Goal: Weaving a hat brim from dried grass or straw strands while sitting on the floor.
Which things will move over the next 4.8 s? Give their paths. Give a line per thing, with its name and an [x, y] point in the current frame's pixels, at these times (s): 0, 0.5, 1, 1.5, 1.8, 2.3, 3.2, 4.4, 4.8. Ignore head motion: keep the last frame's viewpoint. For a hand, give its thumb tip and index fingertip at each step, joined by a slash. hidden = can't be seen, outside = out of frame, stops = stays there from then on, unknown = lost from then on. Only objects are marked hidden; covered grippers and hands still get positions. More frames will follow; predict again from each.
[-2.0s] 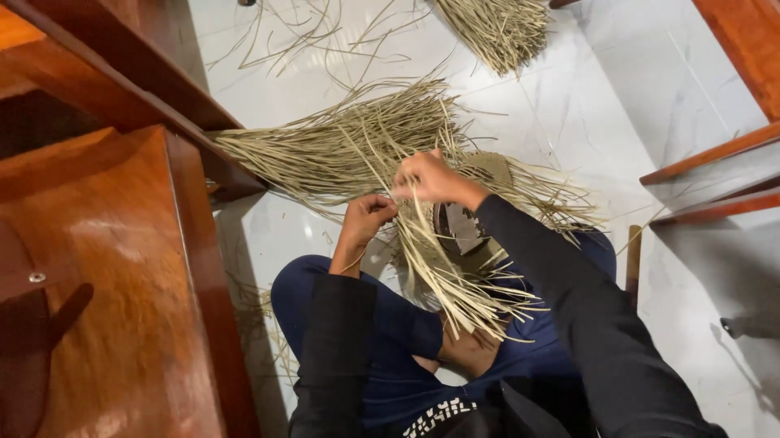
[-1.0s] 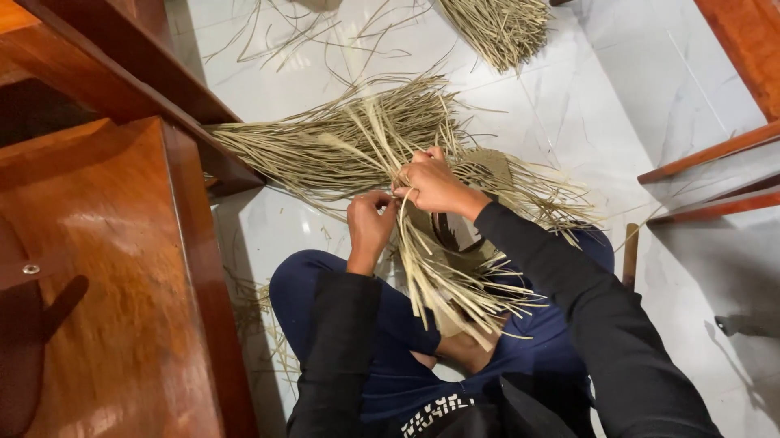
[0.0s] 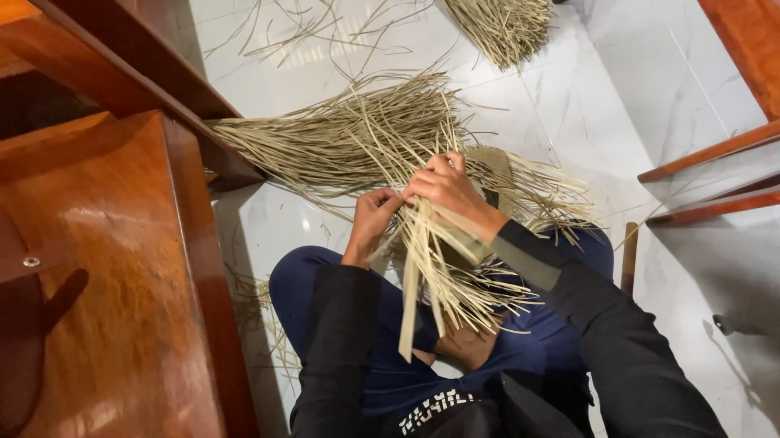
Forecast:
left hand: [403, 198]/[402, 200] [402, 198]/[403, 197] [404, 197]/[403, 199] [403, 196]/[403, 199] [412, 196]/[407, 198] [409, 193]/[408, 194] [415, 190]/[415, 189] [420, 191]/[419, 191] [420, 187]/[421, 188]
right hand: [409, 197]/[414, 196] [402, 192]/[422, 185] [413, 199]/[413, 197] [407, 193]/[418, 192] [411, 189]/[418, 187] [411, 189]/[418, 188] [408, 180]/[422, 171] [419, 184]/[435, 179] [427, 194]/[437, 190]

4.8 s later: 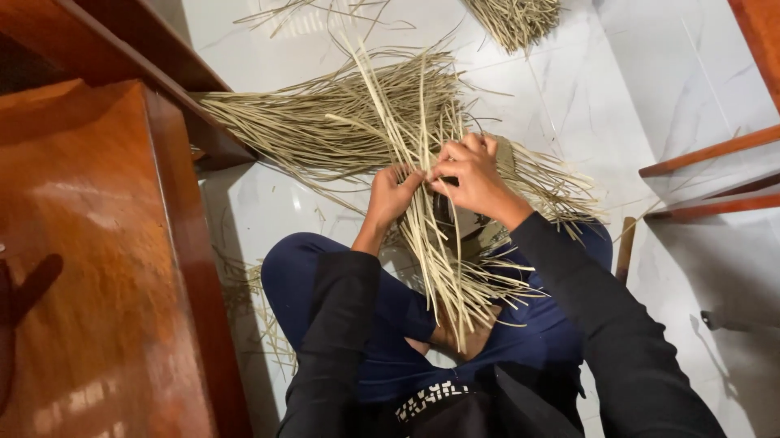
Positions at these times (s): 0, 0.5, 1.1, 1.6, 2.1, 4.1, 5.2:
left hand: [421, 173]/[422, 175] [424, 178]/[421, 180] [425, 177]/[424, 180] [425, 178]/[419, 187] [429, 175]/[421, 184] [429, 179]/[422, 181] [435, 166]/[423, 169]
right hand: [428, 182]/[438, 178] [430, 184]/[441, 181] [432, 180]/[443, 175] [429, 167]/[437, 162] [437, 176]/[443, 174] [488, 36]/[469, 38] [441, 169]/[443, 165]

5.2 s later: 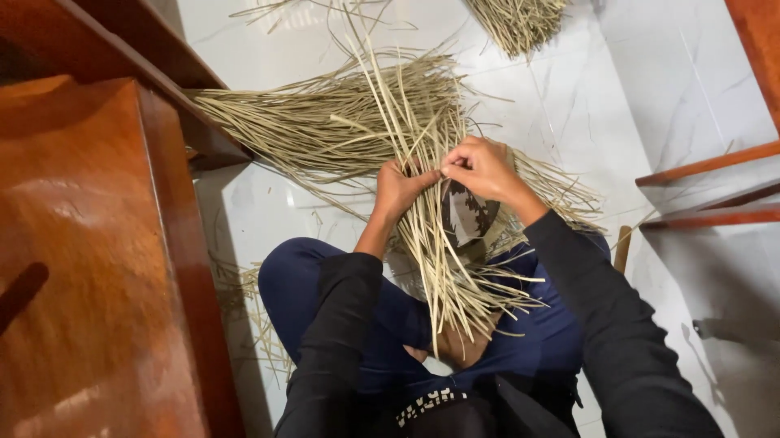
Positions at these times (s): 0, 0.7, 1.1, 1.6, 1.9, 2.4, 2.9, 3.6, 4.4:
partly woven straw hat: [463, 212] [454, 211] [434, 213] [427, 217] [427, 221] stops
left hand: [440, 170]/[427, 172] [384, 183]/[388, 184] [395, 187]/[394, 186] [391, 186]/[392, 185] [387, 189]/[389, 190] [392, 184]/[395, 187] [394, 182]/[397, 182] [399, 181]/[401, 181] [404, 178]/[403, 182]
right hand: [446, 173]/[448, 169] [350, 214]/[332, 211] [433, 217]/[410, 184] [392, 187]/[402, 177] [393, 185]/[399, 176] [395, 184]/[400, 181] [415, 183]/[416, 180] [412, 182]/[418, 170] [404, 189]/[422, 180]

